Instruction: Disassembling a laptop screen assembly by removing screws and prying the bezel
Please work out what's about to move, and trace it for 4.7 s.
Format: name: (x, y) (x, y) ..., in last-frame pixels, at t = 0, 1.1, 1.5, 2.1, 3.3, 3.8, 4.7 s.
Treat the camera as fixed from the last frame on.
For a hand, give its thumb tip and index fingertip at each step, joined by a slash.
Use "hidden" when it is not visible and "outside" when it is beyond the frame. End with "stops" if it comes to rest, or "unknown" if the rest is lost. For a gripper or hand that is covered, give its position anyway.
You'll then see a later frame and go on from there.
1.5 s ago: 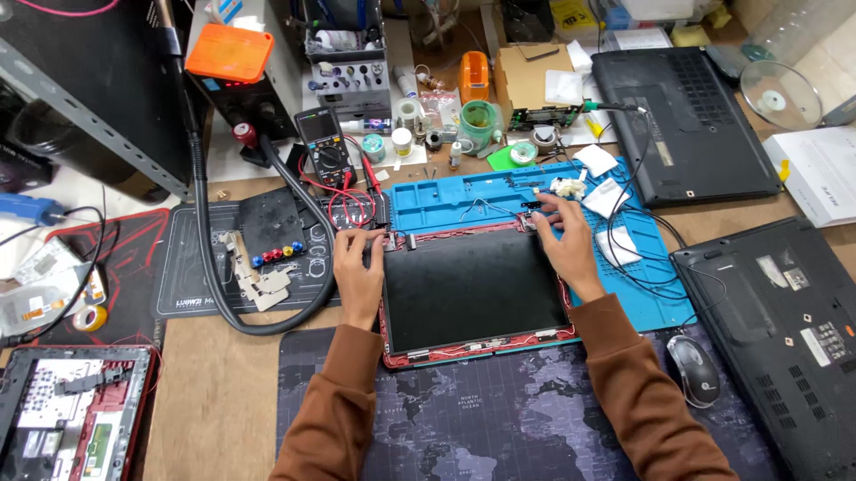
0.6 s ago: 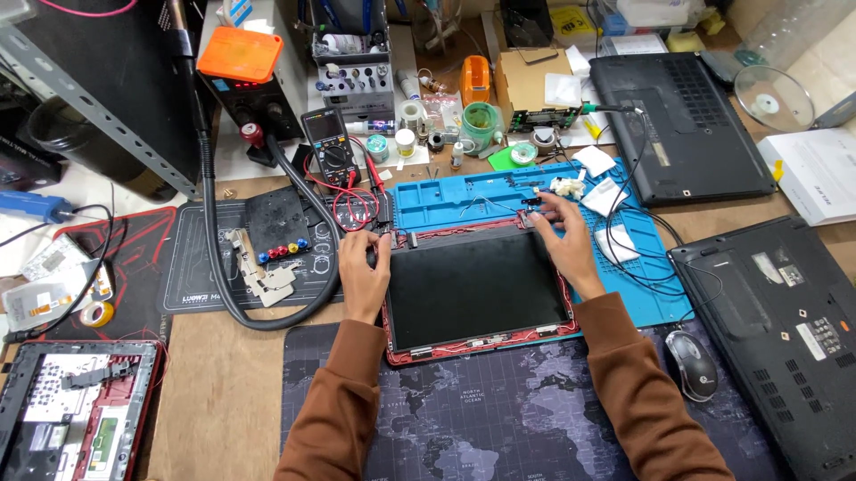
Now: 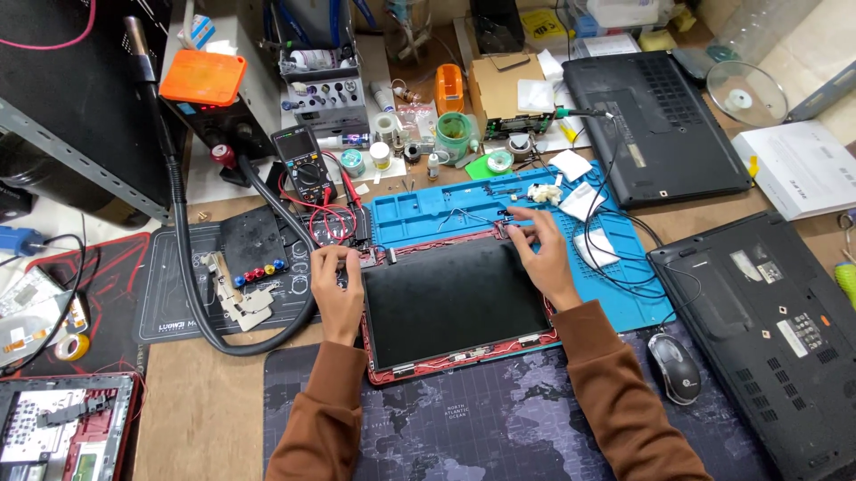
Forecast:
dark blue precision screwdriver: hidden hidden hidden hidden (418, 160) (528, 197) (537, 190)
left hand: (350, 252)/(355, 257) (308, 213)/(324, 225) (275, 179)/(289, 179) (336, 193)/(308, 157) (391, 196)/(390, 190) (496, 253)/(496, 249) (485, 268)/(487, 260)
right hand: (511, 228)/(510, 207) (464, 209)/(467, 217) (369, 169)/(370, 167) (300, 111)/(284, 93) (427, 145)/(424, 143) (528, 188)/(534, 157) (541, 176)/(563, 137)

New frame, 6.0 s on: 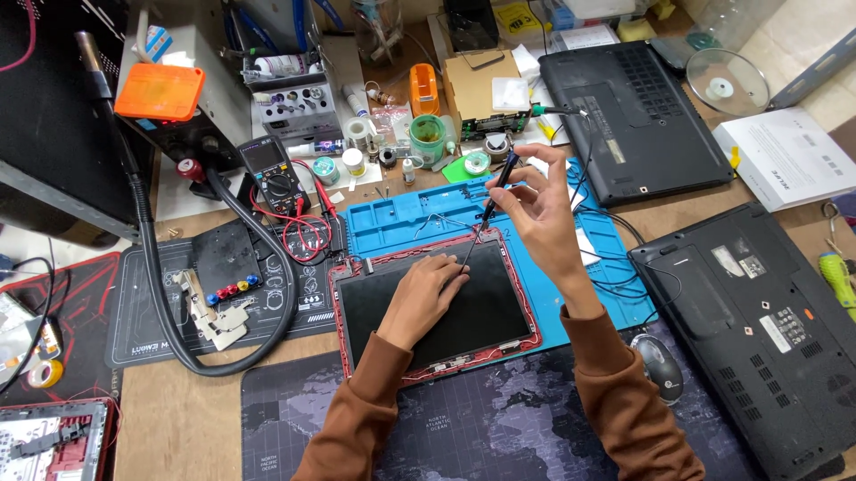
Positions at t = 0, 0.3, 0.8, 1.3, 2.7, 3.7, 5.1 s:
laptop screen assembly in red lid: (433, 309) (433, 309) (433, 309) (433, 309) (430, 312) (430, 309) (432, 338)
dark blue precision screwdriver: (491, 206) (493, 204) (493, 206) (520, 205) (530, 267) (546, 268) (527, 255)
left hand: (466, 278)/(464, 272) (468, 277)/(465, 271) (464, 272)/(466, 269) (478, 274)/(473, 261) (440, 253)/(421, 245) (413, 233)/(409, 247) (388, 296)/(374, 293)
right hand: (497, 188)/(519, 147) (497, 190)/(519, 147) (499, 190)/(527, 149) (523, 193)/(557, 152) (510, 277)/(513, 255) (510, 273)/(515, 265) (500, 268)/(507, 260)

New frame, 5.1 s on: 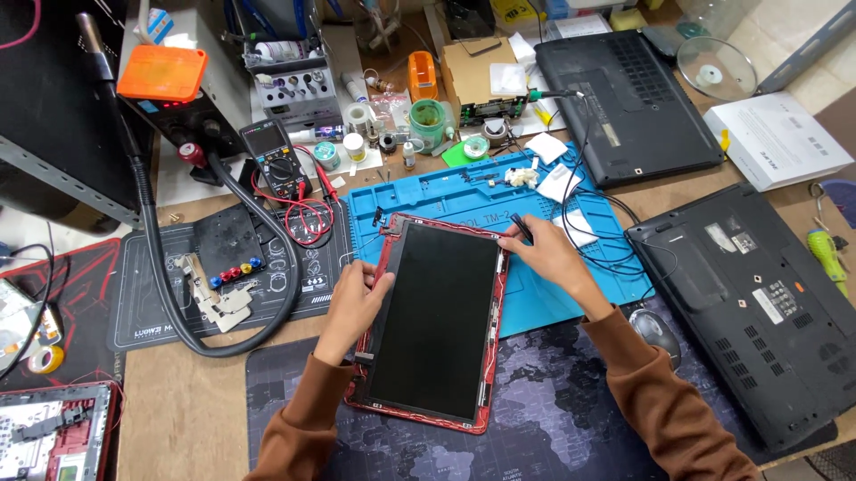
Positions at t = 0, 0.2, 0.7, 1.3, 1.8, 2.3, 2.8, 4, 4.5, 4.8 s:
laptop screen assembly in red lid: (433, 322) (432, 322) (430, 302) (443, 292) (444, 293) (442, 293) (437, 288) stops
dark blue precision screwdriver: (527, 234) (528, 233) (534, 231) (556, 240) (546, 227) (546, 237) (543, 232) (337, 289) (325, 293) (322, 295)
left hand: (390, 278)/(375, 276) (392, 276)/(377, 276) (382, 251)/(381, 248) (409, 232)/(414, 225) (413, 243)/(419, 226) (353, 300)/(341, 298) (331, 281)/(342, 277) (326, 311)/(344, 313) (341, 319)/(346, 320) (352, 318)/(346, 317)
right hand: (501, 246)/(507, 240) (505, 243)/(506, 239) (514, 236)/(514, 237) (541, 245)/(541, 249) (549, 236)/(535, 219) (527, 244)/(529, 241) (523, 240)/(531, 240) (342, 288)/(340, 264) (318, 303)/(323, 282) (316, 297)/(321, 285)

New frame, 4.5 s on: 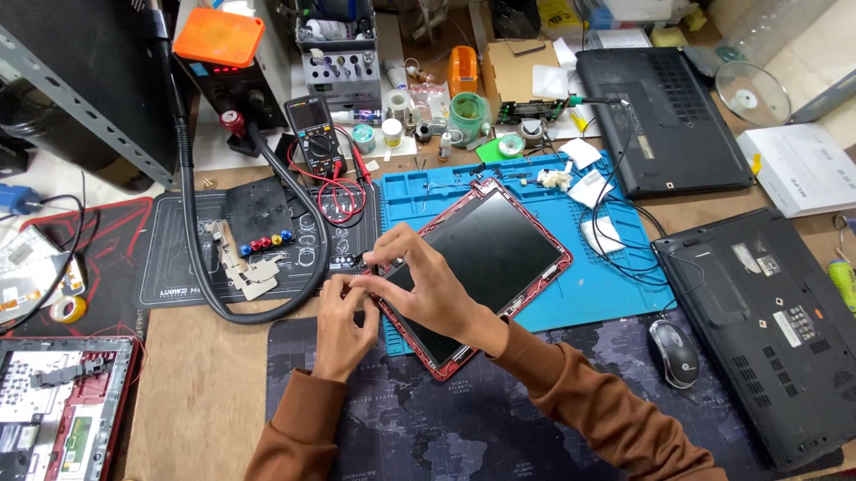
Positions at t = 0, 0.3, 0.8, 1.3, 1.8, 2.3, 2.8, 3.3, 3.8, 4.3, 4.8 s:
dark blue precision screwdriver: (369, 269) (366, 270) (362, 267) (354, 271) (347, 261) (361, 268) (357, 261) (364, 270) (362, 267) stops
right hand: (360, 278)/(369, 257) (359, 272)/(366, 260) (355, 272)/(361, 258) (357, 272)/(349, 263) (355, 272)/(347, 255) (354, 279)/(359, 262) (359, 279)/(358, 257) (359, 285)/(362, 266) (363, 277)/(360, 261) stops

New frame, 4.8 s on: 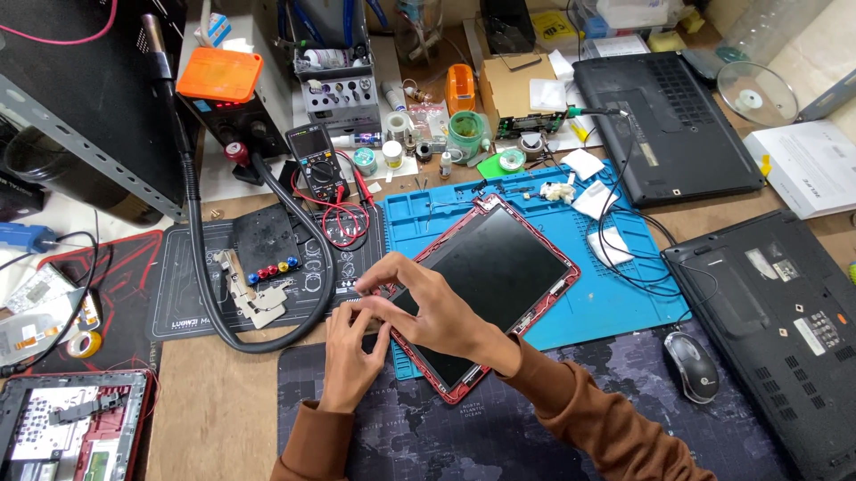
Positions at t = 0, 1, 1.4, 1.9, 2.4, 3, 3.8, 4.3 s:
dark blue precision screwdriver: (362, 294) (382, 277) (442, 237) (550, 235) (552, 236) (560, 268) (572, 205) (577, 202)
left hand: (386, 324)/(380, 321) (387, 320)/(381, 318) (375, 312)/(375, 315) (375, 308)/(375, 318) (363, 297)/(367, 305) (371, 271)/(371, 281) (408, 250)/(417, 265) (455, 205)/(453, 216)
right hand: (364, 305)/(361, 286) (382, 286)/(384, 259) (438, 253)/(439, 219) (537, 239)/(546, 228) (535, 243)/(557, 247) (543, 272)/(569, 290) (562, 198)/(549, 190) (574, 195)/(566, 183)

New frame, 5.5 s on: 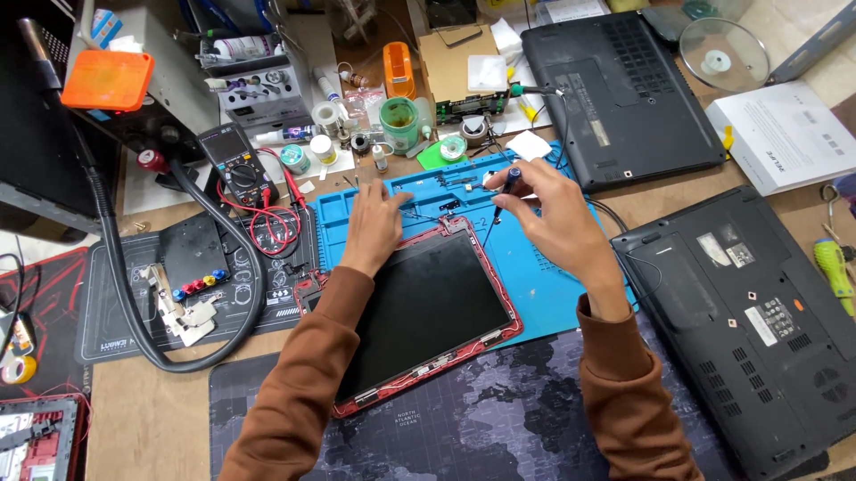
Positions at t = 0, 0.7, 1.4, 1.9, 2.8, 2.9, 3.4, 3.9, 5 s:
dark blue precision screwdriver: (502, 203) (500, 205) (499, 206) (495, 210) (523, 232) (535, 244) (542, 295) stops
left hand: (394, 206)/(409, 201) (400, 204)/(408, 198) (393, 198)/(403, 189) (403, 208)/(412, 201) (465, 257)/(479, 250) (476, 260)/(489, 255) (501, 288)/(517, 285) (528, 313)/(540, 298) (542, 308)/(559, 307)
right hand: (498, 195)/(487, 182) (497, 195)/(488, 184) (497, 196)/(486, 183) (491, 200)/(482, 190) (534, 219)/(569, 185) (550, 229)/(581, 202) (543, 287)/(565, 260) (546, 293)/(576, 276) (548, 293)/(560, 292)

